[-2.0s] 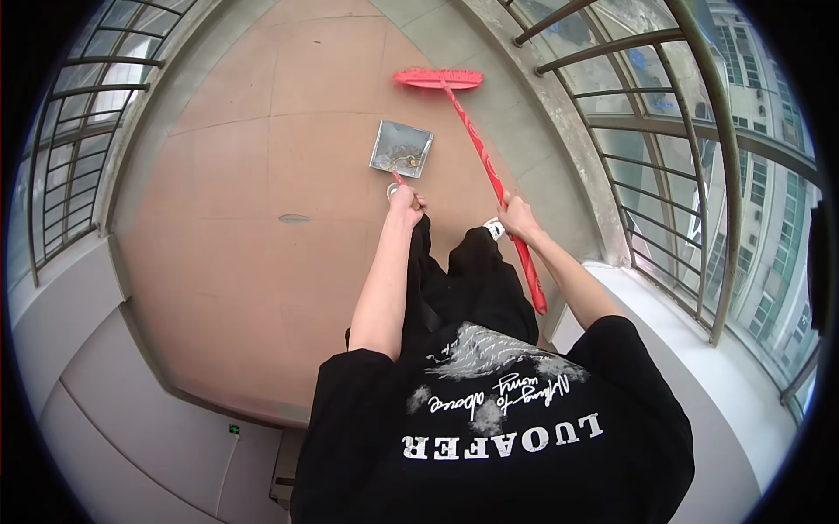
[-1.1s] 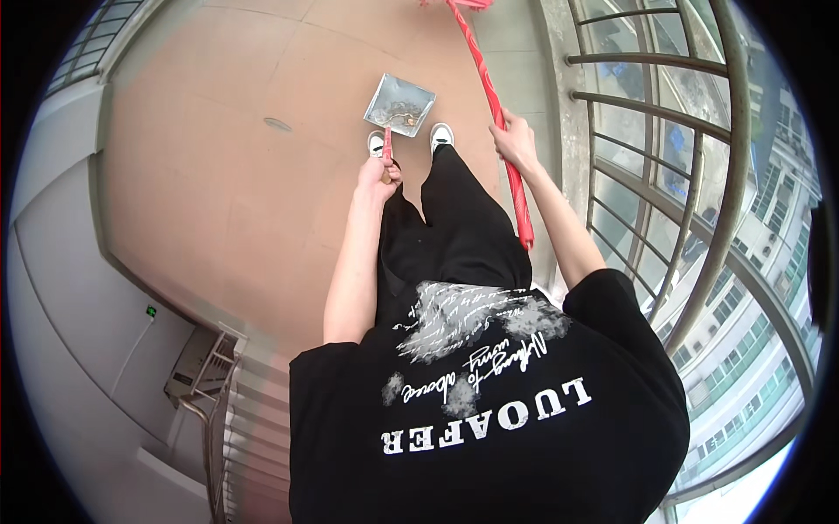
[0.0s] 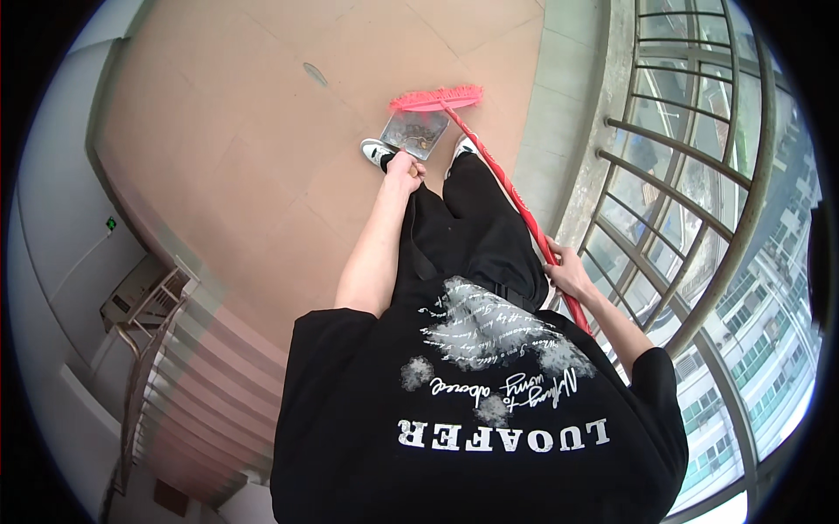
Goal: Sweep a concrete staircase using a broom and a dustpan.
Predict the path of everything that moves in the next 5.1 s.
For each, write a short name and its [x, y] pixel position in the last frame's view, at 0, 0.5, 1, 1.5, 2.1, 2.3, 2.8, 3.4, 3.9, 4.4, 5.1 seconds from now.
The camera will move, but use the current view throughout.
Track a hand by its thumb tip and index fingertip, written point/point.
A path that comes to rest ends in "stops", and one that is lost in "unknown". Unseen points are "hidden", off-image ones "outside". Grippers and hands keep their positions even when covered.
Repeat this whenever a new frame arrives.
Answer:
red broom: [490, 164] [411, 49] [384, 59] [379, 137] [503, 4] [521, 4] [448, 280] [436, 350] [495, 293] [556, 179] [539, 265]
metal dustpan with red handle: [414, 131] [366, 116] [307, 116] [294, 116] [336, 29] [357, 50] [380, 303] [374, 297] [389, 270] [468, 190] [473, 197]
left hand: [406, 161]/[405, 152] [359, 162]/[357, 150] [311, 135]/[310, 130] [319, 116]/[318, 110] [336, 61]/[336, 53] [357, 95]/[354, 87] [381, 323]/[377, 316] [382, 323]/[381, 316] [378, 293]/[376, 284] [441, 262]/[440, 257] [440, 221]/[442, 216]
right hand: [548, 267]/[541, 240] [429, 84]/[424, 85] [430, 120]/[429, 124] [447, 213]/[449, 204] [525, 55]/[521, 52] [531, 61]/[525, 57] [468, 333]/[467, 329] [460, 414]/[463, 402] [485, 358]/[491, 343] [556, 245]/[560, 232] [517, 343]/[519, 331]

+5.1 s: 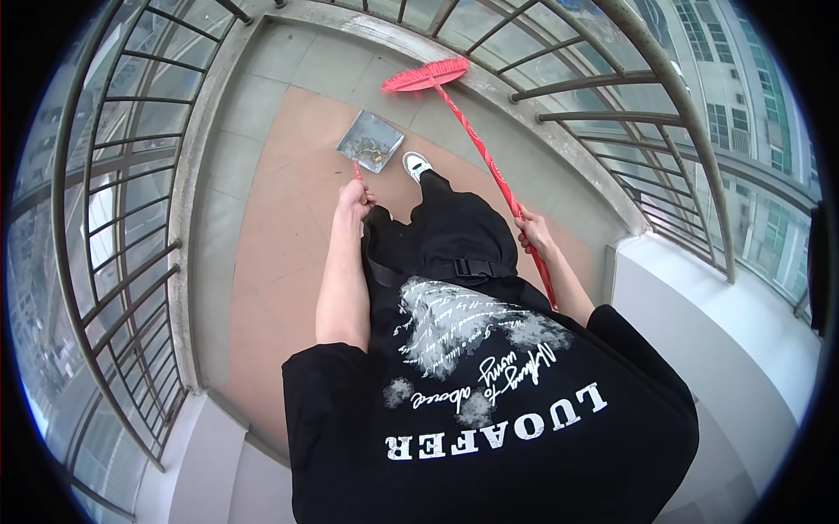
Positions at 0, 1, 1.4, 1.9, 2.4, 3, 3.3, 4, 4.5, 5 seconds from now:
red broom: [475, 139] [455, 154] [468, 197] [450, 163] [389, 155] [352, 212] [375, 178] [350, 214] [345, 170] [292, 32]
metal dustpan with red handle: [370, 141] [365, 139] [365, 141] [344, 149] [326, 158] [307, 160] [304, 172] [300, 183] [302, 177] [276, 111]
left hand: [364, 183]/[362, 178] [359, 181]/[360, 173] [349, 188]/[351, 179] [337, 185]/[341, 171] [321, 201]/[328, 193] [325, 185]/[329, 178] [322, 195]/[325, 188] [316, 204]/[315, 198] [300, 198]/[297, 193] [297, 161]/[293, 159]
right hand: [520, 220]/[516, 208] [473, 234]/[475, 223] [481, 260]/[475, 251] [433, 189]/[429, 186] [380, 203]/[378, 202] [410, 253]/[409, 246] [426, 223]/[422, 220] [397, 234]/[392, 234] [401, 218]/[404, 208] [329, 40]/[327, 45]

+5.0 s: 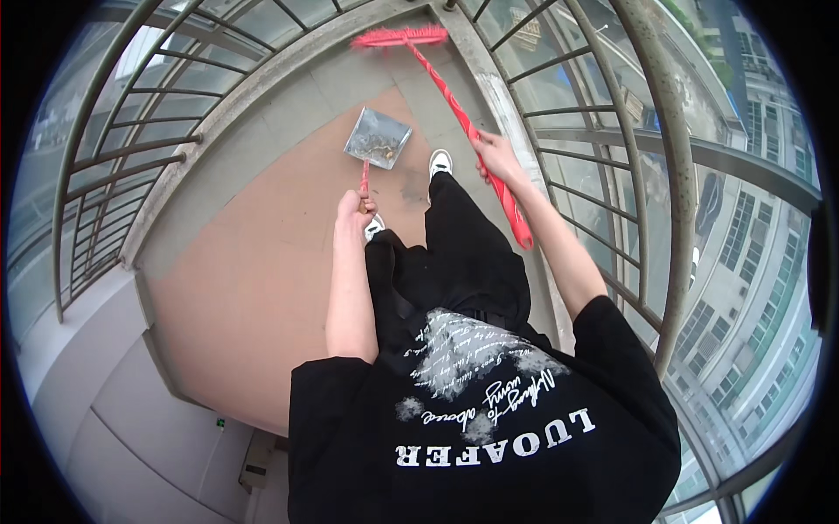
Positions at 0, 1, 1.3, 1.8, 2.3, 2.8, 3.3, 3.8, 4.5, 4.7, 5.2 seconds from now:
red broom: [454, 103] [496, 224] [528, 213] [481, 188] [428, 230] [432, 223] [510, 165] [443, 150] [362, 140] [341, 139] [339, 142]
metal dustpan with red handle: [378, 139] [441, 170] [452, 179] [387, 210] [351, 210] [359, 220] [361, 218] [330, 157] [298, 142] [290, 154] [287, 175]
left hand: [366, 201]/[364, 195] [417, 194]/[420, 190] [406, 205]/[409, 200] [376, 267]/[377, 257] [346, 249]/[349, 239] [355, 241]/[357, 233] [342, 260]/[344, 256] [301, 221]/[301, 220] [290, 199]/[290, 193] [291, 202]/[291, 195] [291, 211]/[288, 201]
right hand: [478, 145]/[470, 140] [526, 294]/[521, 286] [542, 266]/[532, 264] [474, 231]/[474, 231] [475, 306]/[464, 290] [492, 297]/[484, 279] [487, 180]/[486, 178] [404, 163]/[412, 166] [327, 177]/[337, 178] [324, 184]/[333, 186] [369, 183]/[367, 183]

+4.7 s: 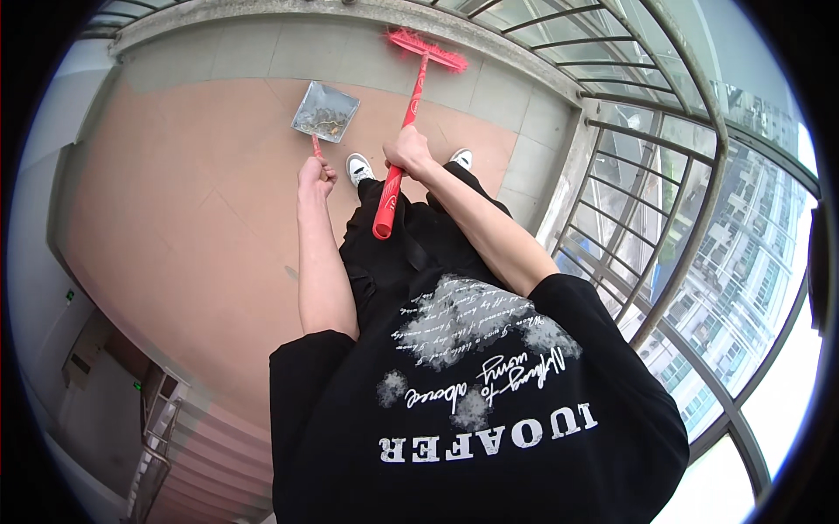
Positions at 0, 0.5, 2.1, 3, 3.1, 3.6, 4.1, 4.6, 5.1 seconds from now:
red broom: [413, 105] [422, 111] [564, 184] [604, 234] [585, 216] [567, 262] [557, 250] [555, 223] [532, 205]
metal dustpan with red handle: [325, 113] [321, 137] [378, 190] [500, 90] [478, 82] [467, 93] [482, 120] [477, 122] [467, 121]
left hand: [328, 167]/[326, 159] [327, 178]/[322, 166] [363, 220]/[364, 209] [373, 98]/[382, 99] [372, 99]/[381, 100] [422, 75]/[431, 79] [443, 113]/[444, 108] [442, 137]/[443, 133] [434, 131]/[433, 122]
right hand: [393, 154]/[399, 155] [459, 161]/[453, 160] [563, 227]/[559, 221] [603, 192]/[598, 192] [574, 188]/[568, 189] [538, 271]/[534, 269] [538, 288]/[536, 281] [532, 264]/[529, 264] [549, 300]/[542, 276]

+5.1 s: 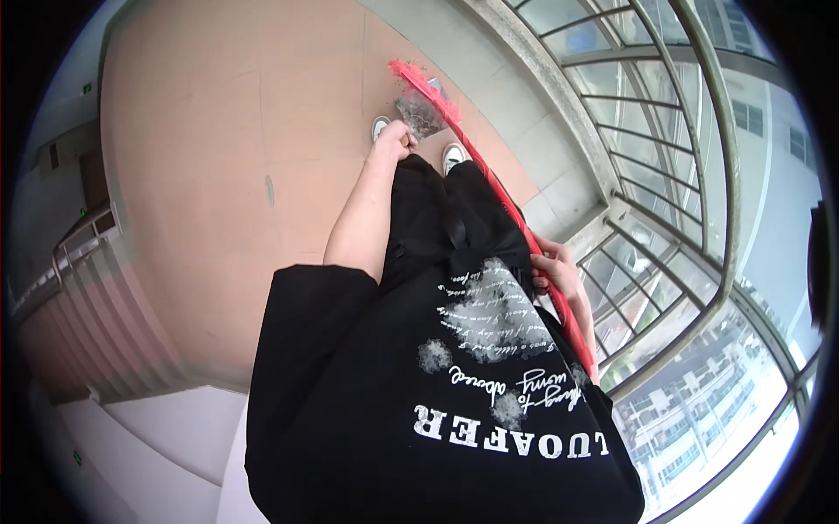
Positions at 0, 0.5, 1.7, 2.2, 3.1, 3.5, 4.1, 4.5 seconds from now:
red broom: [481, 165] [453, 74] [559, 206] [625, 204] [520, 189] [378, 185] [209, 110] [291, 140]
metal dustpan with red handle: [423, 110] [389, 132] [401, 167] [403, 181] [358, 178] [283, 212] [224, 189] [322, 234]
left hand: [395, 131]/[393, 123] [368, 180]/[365, 173] [385, 207]/[386, 202] [376, 248]/[378, 242] [357, 220]/[353, 215] [308, 243]/[304, 240] [252, 218]/[250, 217] [360, 298]/[361, 296]
right hand: [532, 260]/[521, 237] [497, 120]/[491, 122] [571, 284]/[562, 279] [606, 248]/[608, 244] [549, 226]/[553, 231] [392, 193]/[393, 189] [262, 136]/[264, 129] [344, 150]/[346, 157]

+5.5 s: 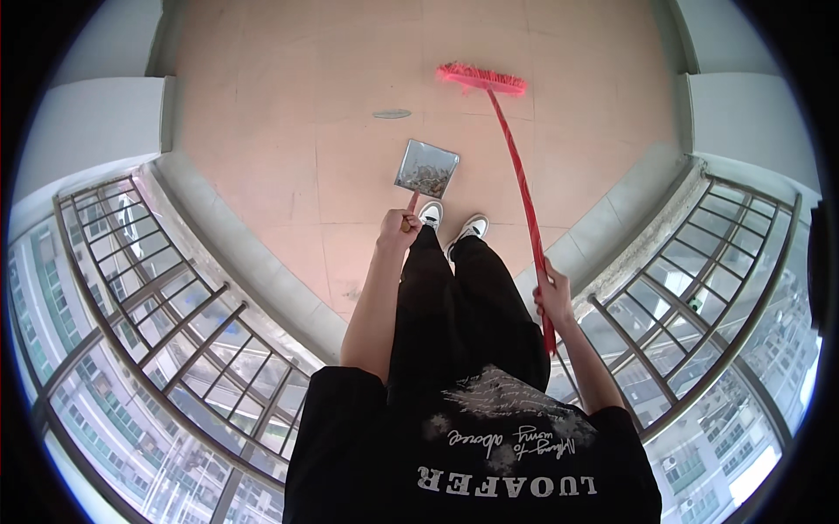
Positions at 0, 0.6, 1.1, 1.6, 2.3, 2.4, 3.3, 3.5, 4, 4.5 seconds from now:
red broom: [516, 164] [494, 105] [501, 218] [524, 148] [476, 78] [512, 100] [611, 58] [642, 31] outside [558, 79]
metal dustpan with red handle: [427, 169] [395, 190] [404, 175] [389, 197] [418, 162] [435, 141] [445, 118] [475, 87] outside outside
left hand: [409, 214]/[405, 212] [399, 240]/[398, 234] [403, 202]/[407, 195] [370, 231]/[374, 227] [402, 220]/[397, 221] [409, 194]/[405, 194] [421, 177]/[428, 168] [432, 151]/[431, 148] [425, 46]/[426, 42] [450, 9]/[454, 5]
right hand: [538, 275]/[537, 262] [528, 168]/[522, 167] [583, 287]/[577, 277] [560, 257]/[564, 237] [527, 150]/[528, 137] [577, 195]/[576, 175] [625, 144]/[626, 135] [632, 86]/[631, 82] [593, 109]/[595, 82] [560, 218]/[573, 199]

